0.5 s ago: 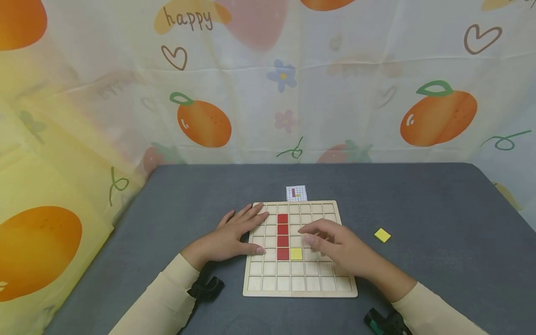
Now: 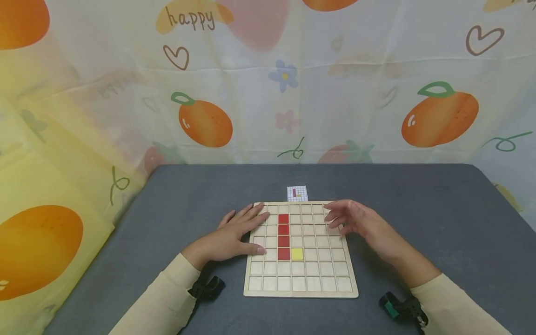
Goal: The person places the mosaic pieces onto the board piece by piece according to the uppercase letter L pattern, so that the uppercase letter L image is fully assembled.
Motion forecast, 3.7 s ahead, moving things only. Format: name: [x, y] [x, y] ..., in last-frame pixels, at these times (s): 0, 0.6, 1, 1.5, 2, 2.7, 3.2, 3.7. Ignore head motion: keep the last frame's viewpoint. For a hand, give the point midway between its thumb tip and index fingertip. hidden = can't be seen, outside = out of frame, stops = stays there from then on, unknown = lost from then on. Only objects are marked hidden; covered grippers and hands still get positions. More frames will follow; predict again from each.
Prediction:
yellow square mosaic tile: [383, 236] [383, 236] [383, 236] [384, 237] [383, 234] [359, 222] [332, 233] [315, 249]
right hand: [329, 206] [367, 192] [370, 219] [374, 236] [373, 232] [353, 221] [328, 230] [310, 245]

